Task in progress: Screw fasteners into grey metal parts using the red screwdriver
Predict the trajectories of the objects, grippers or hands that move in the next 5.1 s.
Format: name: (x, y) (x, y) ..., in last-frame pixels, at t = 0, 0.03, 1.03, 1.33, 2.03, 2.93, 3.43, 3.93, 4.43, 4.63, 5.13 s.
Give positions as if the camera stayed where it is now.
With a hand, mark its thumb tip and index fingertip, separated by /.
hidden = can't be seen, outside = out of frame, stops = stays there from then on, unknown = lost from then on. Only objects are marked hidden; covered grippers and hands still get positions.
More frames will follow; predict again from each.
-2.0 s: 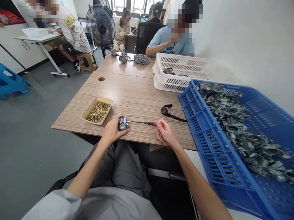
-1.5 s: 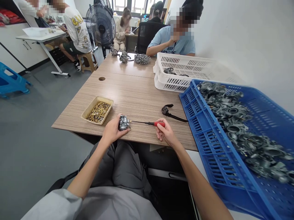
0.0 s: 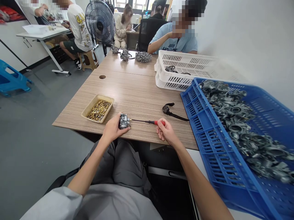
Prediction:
red-handled screwdriver: (153, 122) (153, 122) (152, 122) (152, 122) (152, 122) (152, 122) (152, 125) (154, 126) stops
right hand: (157, 121)/(159, 124) (157, 120)/(159, 125) (156, 122)/(159, 123) (157, 122)/(158, 123) (156, 122)/(157, 124) (155, 124)/(157, 124) (153, 125)/(157, 127) (156, 124)/(157, 126) (155, 125)/(157, 130) stops

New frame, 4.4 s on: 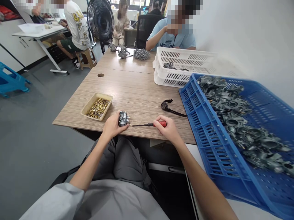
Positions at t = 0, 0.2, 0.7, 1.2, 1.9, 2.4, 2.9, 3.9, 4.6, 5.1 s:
left hand: (128, 124)/(123, 111) (128, 124)/(123, 112) (128, 124)/(123, 112) (128, 124)/(124, 112) (128, 124)/(124, 112) (128, 124)/(124, 112) (127, 124)/(124, 112) (128, 124)/(124, 112) (129, 128)/(127, 116) (129, 129)/(127, 115)

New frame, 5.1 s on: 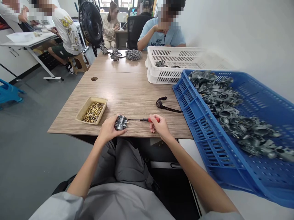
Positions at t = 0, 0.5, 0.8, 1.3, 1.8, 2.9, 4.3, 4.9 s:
red-handled screwdriver: (147, 120) (147, 120) (147, 120) (147, 119) (147, 120) hidden (135, 114) (132, 115)
left hand: (126, 130)/(123, 116) (125, 130)/(123, 115) (125, 130)/(122, 115) (124, 130)/(122, 115) (125, 130)/(123, 115) (123, 125)/(118, 112) (125, 126)/(120, 112) (127, 128)/(122, 113)

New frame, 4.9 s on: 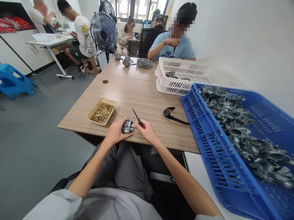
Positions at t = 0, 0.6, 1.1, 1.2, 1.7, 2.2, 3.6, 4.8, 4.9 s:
red-handled screwdriver: (140, 122) (145, 123) (152, 122) (151, 121) (154, 126) (154, 126) (153, 125) stops
right hand: (135, 123)/(136, 126) (141, 129)/(142, 120) (154, 124)/(152, 125) (155, 125)/(153, 123) (160, 123)/(157, 127) (160, 123)/(158, 127) (157, 124)/(158, 124) (159, 124)/(159, 125) (160, 123)/(160, 125)

